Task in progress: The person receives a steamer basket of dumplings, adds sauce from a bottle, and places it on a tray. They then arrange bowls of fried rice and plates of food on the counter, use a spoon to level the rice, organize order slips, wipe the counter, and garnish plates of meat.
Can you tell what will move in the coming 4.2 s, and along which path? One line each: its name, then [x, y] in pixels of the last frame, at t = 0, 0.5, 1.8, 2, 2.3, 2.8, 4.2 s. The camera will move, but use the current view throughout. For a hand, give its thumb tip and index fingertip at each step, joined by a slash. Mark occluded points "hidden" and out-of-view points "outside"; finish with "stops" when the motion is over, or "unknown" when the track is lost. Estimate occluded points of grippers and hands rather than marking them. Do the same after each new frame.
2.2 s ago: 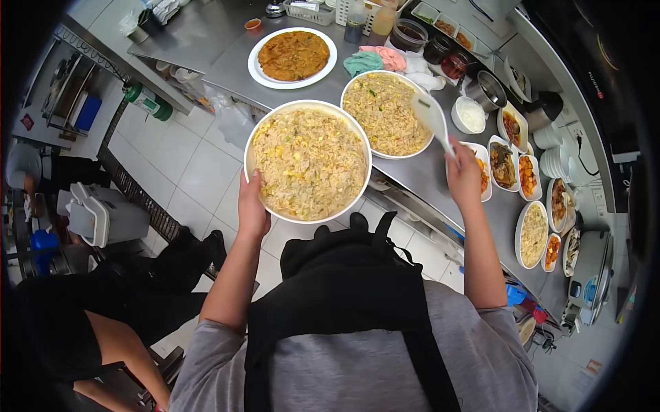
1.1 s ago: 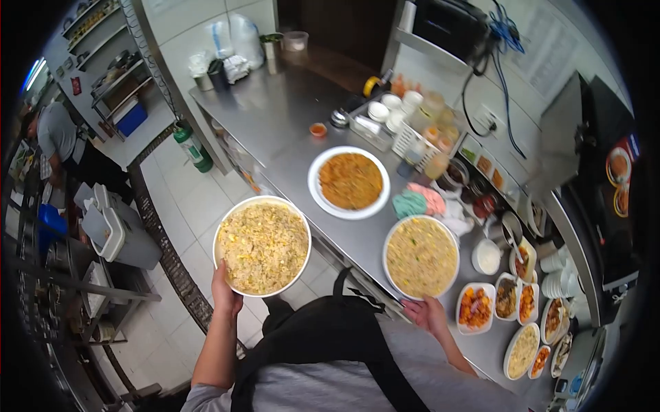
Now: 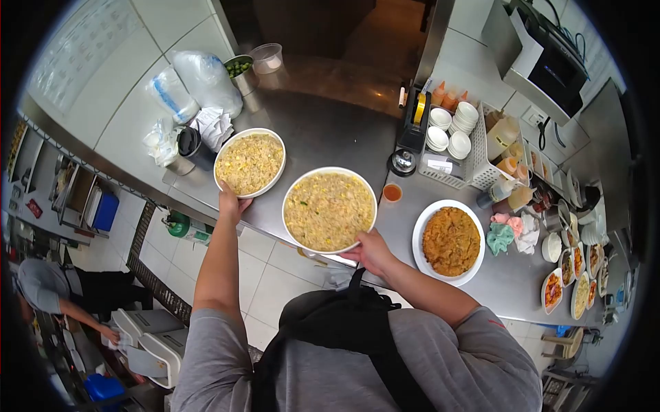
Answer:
white bowl of fried rice: [250, 163] [254, 122] stops
white bowl of fried rice: [329, 210] [326, 139] stops
white bowl of fried rice: [581, 295] [581, 295] [576, 326] [543, 337] [414, 340] [239, 268] [256, 189]
left hand: [226, 181]/[234, 185] [333, 298]/[335, 290] [498, 335]/[503, 327] [477, 347]/[480, 338] [370, 335]/[384, 324] [205, 276]/[221, 265] [215, 213]/[240, 203]
right hand: [357, 233]/[354, 227] [409, 319]/[399, 313] [567, 349]/[569, 343] [540, 367]/[541, 355] [435, 362]/[437, 338] [332, 243]/[324, 247] [340, 228]/[334, 222]

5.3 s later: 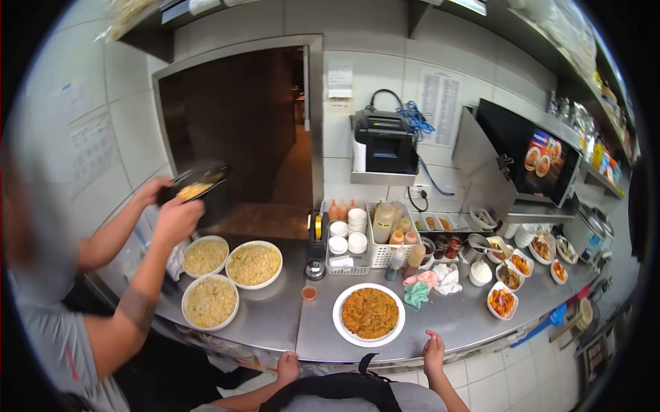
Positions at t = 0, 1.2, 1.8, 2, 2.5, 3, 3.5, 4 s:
left hand: [291, 356]/[295, 357] [263, 332]/[261, 331] [254, 316]/[253, 311] [254, 316]/[253, 312] [235, 225]/[238, 226] outside outside outside
right hand: [434, 335]/[424, 337] [438, 322]/[427, 332] [429, 323]/[420, 333] stops

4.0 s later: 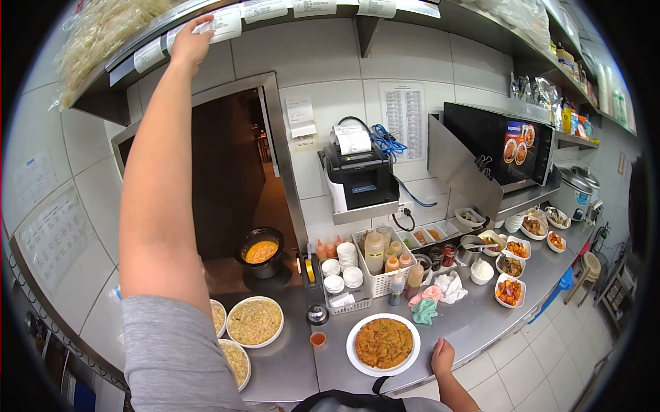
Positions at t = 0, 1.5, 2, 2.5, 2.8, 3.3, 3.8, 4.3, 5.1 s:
long paper order slip: [226, 24] [183, 39] [171, 97] [247, 311] [292, 373] [317, 369] stops
short paper order slip: hidden hidden [280, 100] [312, 310] [326, 372] [346, 372] [345, 364] [347, 361] [341, 363]
left hand: [214, 30]/[213, 18] [183, 41]/[173, 43] [160, 102]/[164, 84] unknown
right hand: [442, 339]/[437, 348] [443, 339]/[437, 349] [253, 86]/[265, 85] unknown

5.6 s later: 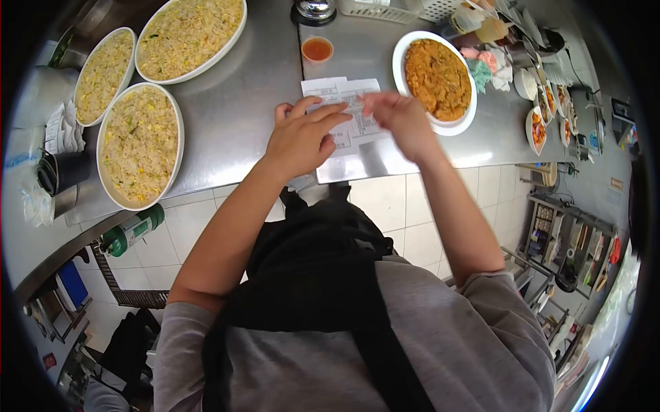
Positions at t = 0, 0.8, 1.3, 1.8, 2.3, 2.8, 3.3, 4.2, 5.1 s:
white plate with orange pancake: [435, 81] [435, 81] [438, 82] [444, 95] [398, 135] [284, 145] [254, 125] [249, 117] [249, 117]
long paper order slip: [325, 103] [325, 109] [336, 107] [342, 115] [335, 88] [359, 98] [379, 107] [420, 107] [409, 107]
short paper order slip: [361, 106] [359, 109] [375, 114] [377, 110] [364, 98] [349, 85] [409, 96] [445, 103] [445, 103]
left hand: [327, 139]/[347, 119] [326, 139]/[348, 117] [338, 142]/[357, 124] [345, 145]/[335, 102] [330, 123]/[331, 108] [210, 153]/[231, 141] [190, 151]/[209, 137] [402, 128]/[409, 113] [400, 130]/[396, 98]
right hand: [371, 100]/[362, 95] [350, 137]/[364, 131] [465, 131]/[458, 129] [479, 126]/[480, 122] [459, 141]/[457, 132] [367, 110]/[354, 105] [409, 130]/[406, 109] [419, 15]/[415, 13] [429, 117]/[430, 113]

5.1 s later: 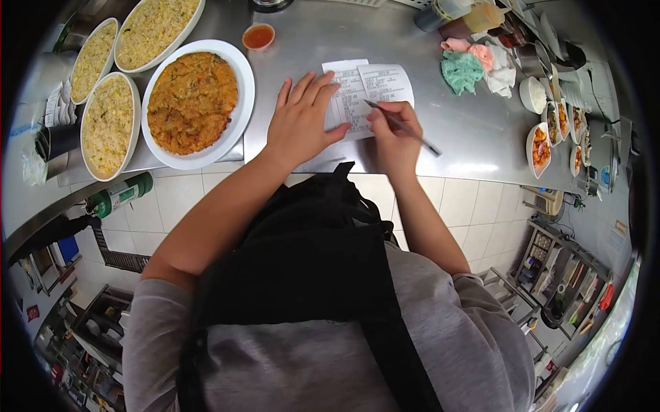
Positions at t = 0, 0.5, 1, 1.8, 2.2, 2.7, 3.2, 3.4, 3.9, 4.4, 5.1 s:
black pen: [402, 127] [386, 125] [421, 127] [405, 133] [412, 131] [408, 136] [386, 131] [379, 132] [377, 132] [375, 136] [527, 195]
left hand: [340, 124]/[336, 86] [344, 128]/[334, 86] [344, 126]/[348, 86] [365, 119]/[371, 86] [366, 120]/[368, 83] [335, 117]/[343, 80] [337, 121]/[339, 76] [339, 124]/[341, 77] [338, 125]/[338, 78] [339, 123]/[339, 77] [355, 119]/[364, 89]
right hand: [374, 110]/[378, 105] [356, 108]/[361, 104] [393, 105]/[397, 105] [380, 114]/[388, 117] [387, 113]/[394, 115] [388, 113]/[395, 111] [372, 108]/[373, 102] [369, 112]/[371, 100] [370, 116]/[371, 104] [369, 121]/[373, 100] [534, 186]/[526, 179]

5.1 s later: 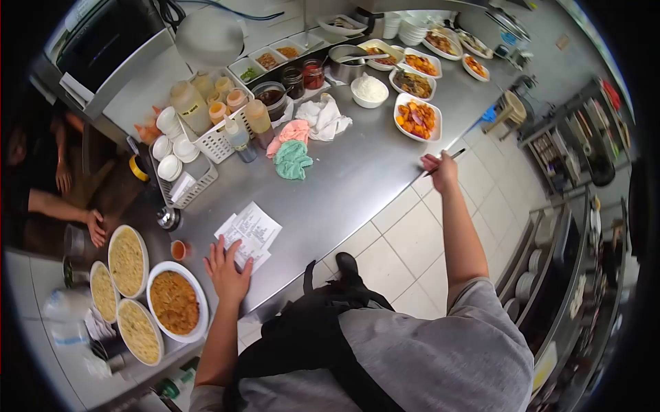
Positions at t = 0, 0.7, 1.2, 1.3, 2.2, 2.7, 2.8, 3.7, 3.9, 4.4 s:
long paper order slip: [239, 245] [255, 228] [253, 233] [253, 233] [243, 224] [208, 206] stops
short paper order slip: [257, 227] [257, 227] [263, 202] [262, 201] [262, 199] [229, 188] [226, 188] stops
black pen: [444, 162] [419, 172] [293, 222] [289, 222] [300, 205] [274, 205] [267, 201] [247, 201] stops
green cloth: [293, 161] [293, 161] [293, 161] [293, 161] [293, 161] [293, 161] [293, 161] [421, 204] [429, 164] [390, 104]
pink cloth: [289, 135] [289, 135] [289, 135] [289, 135] [289, 135] [289, 135] [289, 135] [370, 188] [391, 181] [373, 134]
white cloth: [324, 117] [324, 117] [324, 117] [324, 117] [324, 117] [324, 117] [324, 117] [328, 115] [370, 154] [336, 153]
left hand: [248, 262]/[238, 243] [267, 244]/[250, 227] [269, 243]/[235, 228] [269, 243]/[236, 229] [246, 237]/[242, 217] [218, 212]/[216, 190] [217, 211]/[215, 189] [337, 132]/[334, 115] [367, 176]/[371, 160] [334, 173]/[341, 155]
right hand: [439, 151]/[431, 152] [418, 154]/[410, 161] [281, 227]/[274, 221] [278, 230]/[270, 223] [286, 212]/[281, 205] [270, 208]/[258, 199] [268, 204]/[253, 193] [413, 204]/[410, 190] [425, 161]/[415, 152] [390, 101]/[370, 97]

